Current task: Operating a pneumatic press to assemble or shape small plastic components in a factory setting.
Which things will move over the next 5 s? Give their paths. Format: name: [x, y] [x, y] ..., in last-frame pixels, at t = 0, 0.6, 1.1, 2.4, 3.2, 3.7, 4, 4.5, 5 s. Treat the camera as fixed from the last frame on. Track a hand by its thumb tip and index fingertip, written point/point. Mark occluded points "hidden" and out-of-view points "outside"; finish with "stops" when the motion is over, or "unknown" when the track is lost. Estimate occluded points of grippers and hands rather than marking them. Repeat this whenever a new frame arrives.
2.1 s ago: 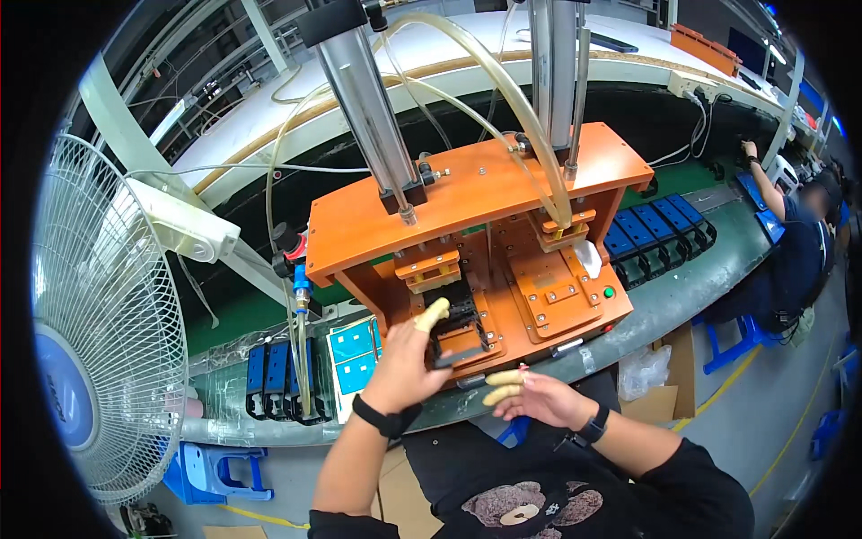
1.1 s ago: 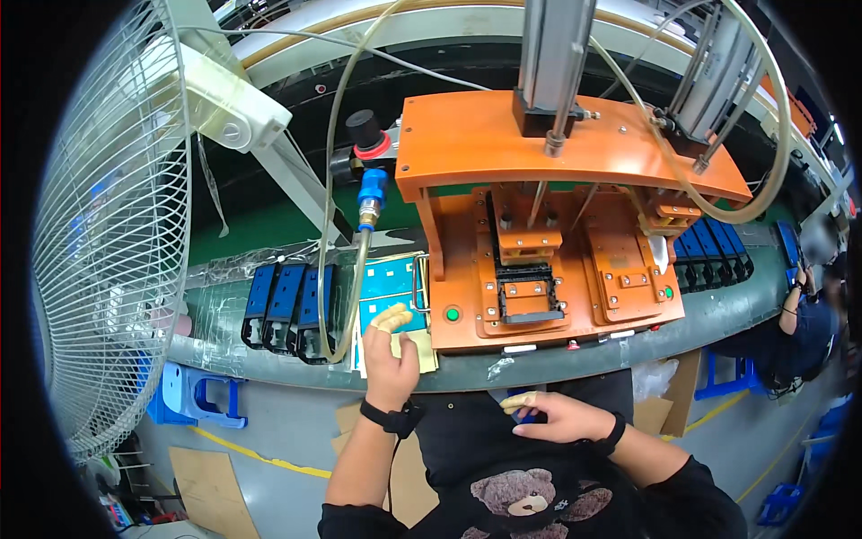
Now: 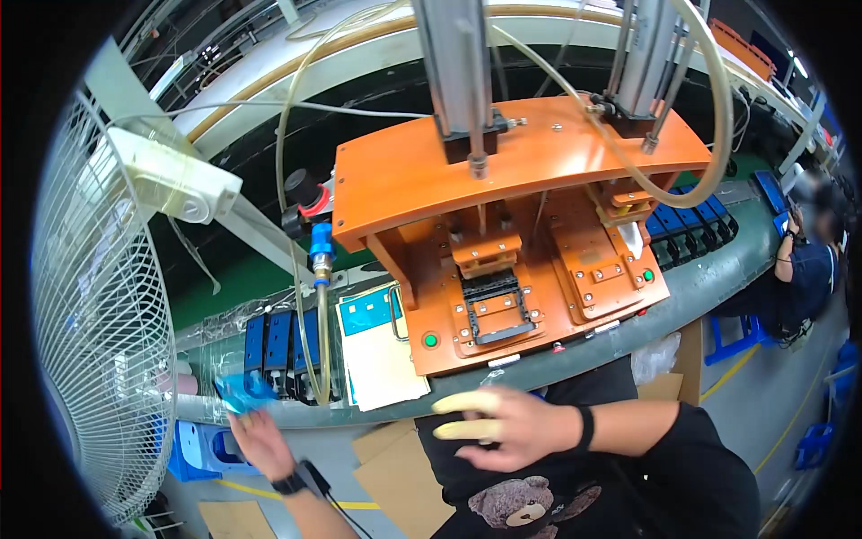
black plastic frame with blue face: [493, 299] [575, 311] [755, 245] [726, 206] stops
black plastic frame with blue face: hidden hidden [627, 160] hidden [629, 343] [499, 300] [492, 291] stops
blue film panel: [245, 392] [479, 345] [411, 276] [454, 299] [492, 268] hidden hidden hidden hidden
left hand: [234, 420]/[236, 401] [435, 318]/[432, 299] [367, 238]/[363, 228] [405, 289]/[398, 275] [581, 468]/[589, 412] [497, 346]/[505, 292] [489, 340]/[493, 290] [459, 386]/[437, 347] [419, 396]/[415, 382]
right hand: [469, 445]/[444, 421] [634, 321]/[633, 297] [768, 286]/[765, 280] [613, 174]/[628, 165] [669, 412]/[609, 382] [559, 353]/[522, 362] [575, 391]/[556, 384] [526, 423]/[511, 409] [503, 430]/[489, 415]

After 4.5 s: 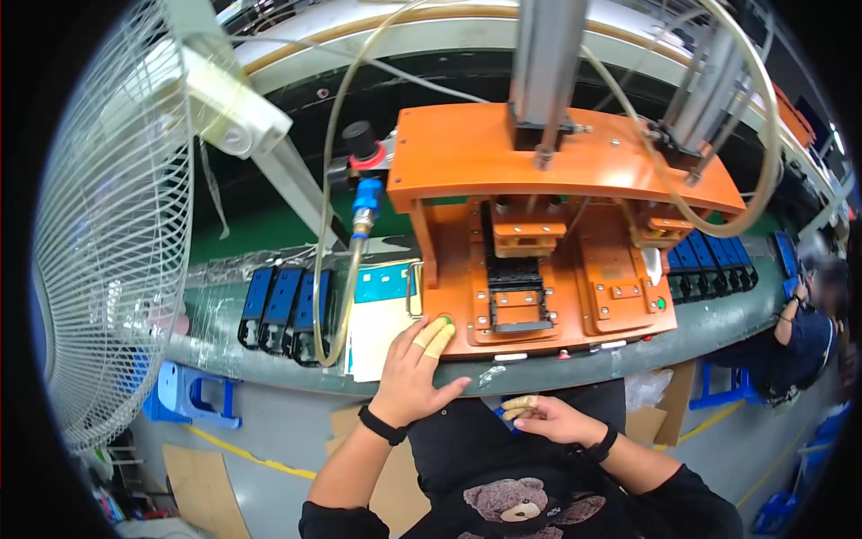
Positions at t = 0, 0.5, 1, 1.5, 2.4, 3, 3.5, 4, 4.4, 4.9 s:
black plastic frame with blue face: [515, 286] [515, 286] [515, 286] [515, 286] [515, 286] [515, 286] [515, 286] [560, 267] [708, 353] [673, 325]
blue film panel: [384, 283] [384, 283] [380, 287] [395, 363] [453, 403] [570, 429] [538, 414] [466, 352] [469, 302] [463, 263]
yellow backing sheet: [381, 325] [388, 324] [372, 324] [405, 402] [470, 437] [634, 496] hidden hidden hidden hidden
left hand: [460, 374]/[447, 330] [415, 377]/[415, 363] [375, 376]/[368, 369] [434, 462]/[433, 455] [448, 435]/[447, 422] [523, 439]/[528, 434] [504, 423]/[512, 409] [419, 333]/[424, 321] [440, 258]/[437, 249] [435, 243]/[434, 226]
right hand: [515, 424]/[502, 408] [491, 427]/[480, 410] [473, 424]/[458, 411] [413, 394]/[404, 387] [471, 441]/[460, 433] [638, 491]/[637, 490] [601, 377]/[613, 348] [591, 316]/[596, 280] [747, 345]/[744, 337] [705, 314]/[700, 314]

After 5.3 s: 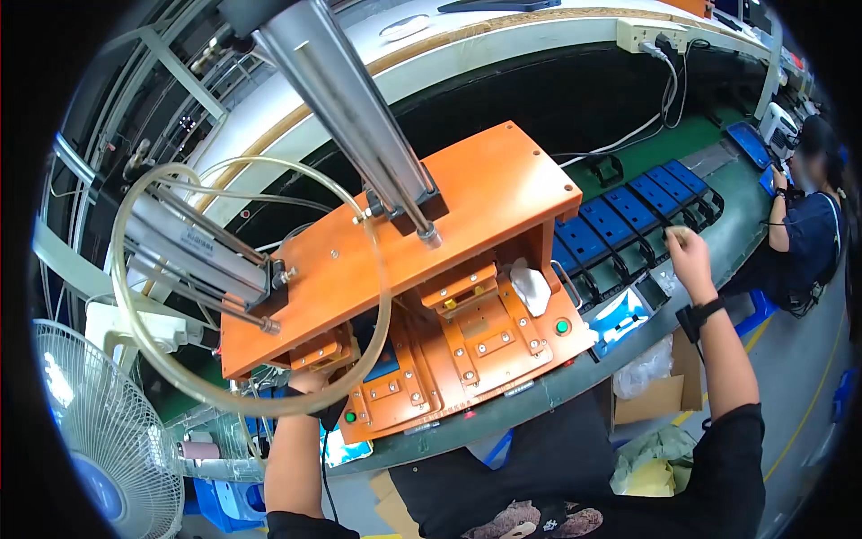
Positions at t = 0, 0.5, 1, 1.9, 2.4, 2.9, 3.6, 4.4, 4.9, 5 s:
black plastic frame with blue face: [602, 166] [591, 162] [628, 207] [373, 389] [380, 378] stops
blue film panel: [379, 354] [365, 376] [370, 353] hidden hidden hidden hidden hidden hidden hidden
blue film panel: [345, 450] [345, 450] [345, 450] [345, 450] [345, 450] [345, 450] [345, 450] [340, 448] [294, 449] [271, 454]
left hand: [352, 418]/[343, 401] [330, 408]/[323, 385] [387, 449]/[366, 422] [383, 419]/[372, 380] [378, 432]/[348, 391] [356, 447]/[327, 425] [385, 448]/[365, 433] [383, 447]/[367, 433] [275, 442]/[265, 436] [255, 466]/[246, 460]
right hand: [665, 232]/[664, 231] [579, 185]/[599, 168] [656, 221]/[634, 229] [472, 451]/[449, 444] [490, 469]/[478, 454] [461, 487]/[451, 470] [419, 487]/[408, 475] [401, 456]/[395, 447] [391, 475]/[374, 456] [385, 479]/[368, 461]

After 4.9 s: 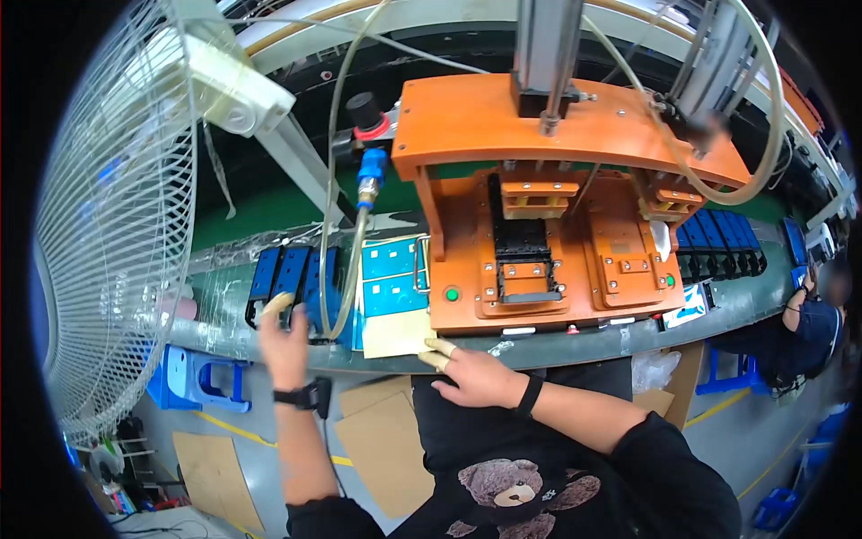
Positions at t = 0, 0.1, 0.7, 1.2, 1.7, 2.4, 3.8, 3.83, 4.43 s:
black plastic frame with blue face: [523, 252] [523, 252] [545, 259] [763, 303] [724, 306] [733, 296] stops
blue film panel: [330, 323] [295, 322] [504, 431] [533, 302] [509, 261] [493, 229] [515, 238] stops
left hand: [301, 310]/[289, 299] [261, 334]/[249, 323] [398, 430]/[397, 413] [453, 277]/[452, 245] [457, 221]/[453, 206] [431, 181]/[438, 173] [471, 324]/[465, 294] [462, 335]/[457, 308] [327, 326]/[293, 307]
right hand: [441, 384]/[428, 357] [449, 384]/[438, 358] [582, 301]/[582, 285] [794, 318]/[786, 315] [754, 297]/[748, 303] [750, 330]/[746, 325] [610, 339]/[603, 343] [610, 339]/[603, 343] [616, 334]/[609, 340]

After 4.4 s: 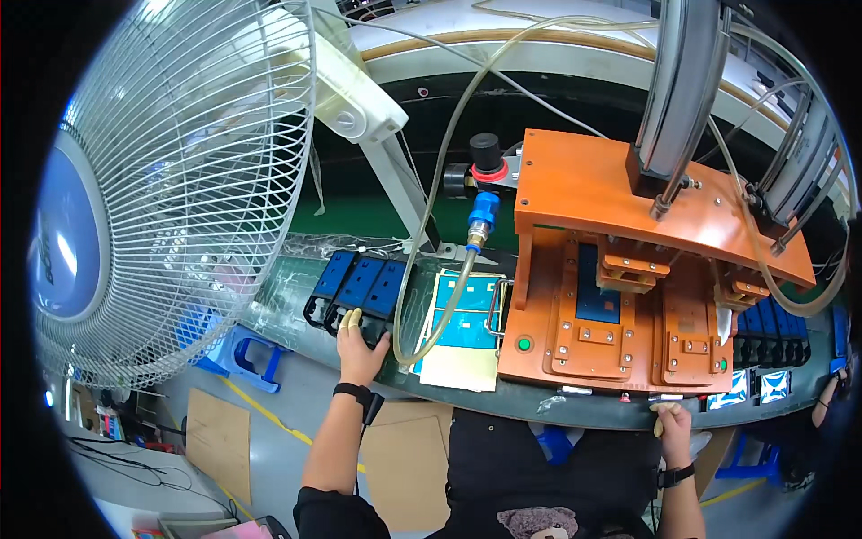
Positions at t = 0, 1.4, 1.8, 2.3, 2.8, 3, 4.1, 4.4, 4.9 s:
black plastic frame with blue face: [381, 299] [354, 286] [351, 281] [356, 280] [364, 278] [367, 274] hidden hidden hidden
black plastic frame with blue face: [353, 292] [333, 278] [333, 273] [335, 270] [343, 267] [344, 263] hidden hidden hidden
black plastic frame with blue face: [329, 284] [312, 279] [311, 277] [313, 275] [324, 262] [325, 258] hidden hidden hidden
left hand: [388, 339]/[358, 312] [361, 317]/[316, 305] [359, 319]/[315, 294] [320, 309]/[295, 296] [346, 308]/[316, 283] [346, 304]/[317, 278] [322, 318]/[315, 309] [425, 398]/[420, 391] [502, 339]/[487, 315]
right hand: [661, 406]/[653, 411] [656, 412]/[650, 413] [656, 413]/[649, 416] [661, 416]/[655, 419] [662, 413]/[656, 419] [662, 413]/[656, 418] [648, 413]/[640, 415] [736, 383]/[727, 382] [721, 243]/[735, 240]

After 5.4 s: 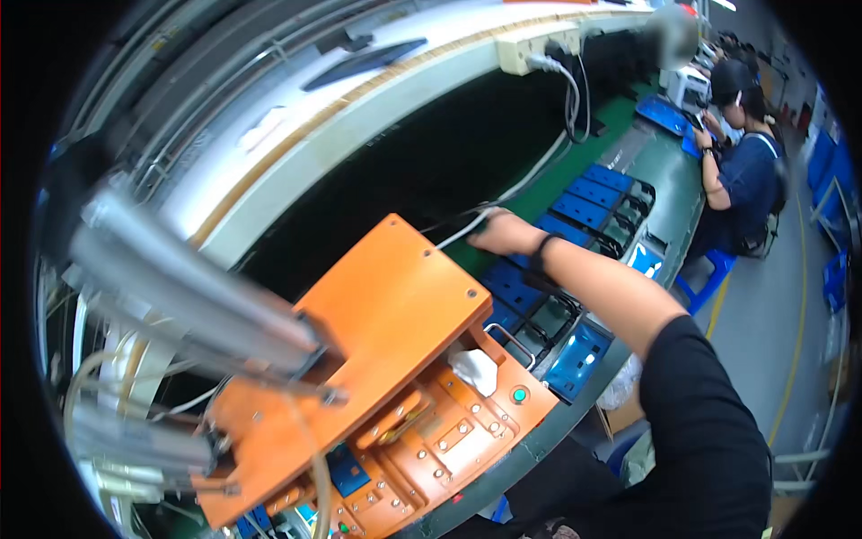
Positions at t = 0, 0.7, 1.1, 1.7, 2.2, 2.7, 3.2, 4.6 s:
black plastic frame: [471, 224] [440, 509] [360, 497] stops
blue film panel: [324, 527] [324, 527] [324, 527] [324, 527] [324, 527] [335, 513] [333, 515] outside
left hand: [339, 536]/[323, 529] outside [379, 521]/[348, 501] [376, 534]/[332, 505] [353, 538]/[322, 524] [369, 514]/[339, 498] [371, 518]/[352, 505] outside
right hand: [473, 239]/[481, 219] outside/[464, 530] [458, 522]/[427, 508] [504, 520]/[486, 509] outside/[455, 535] outside outside outside

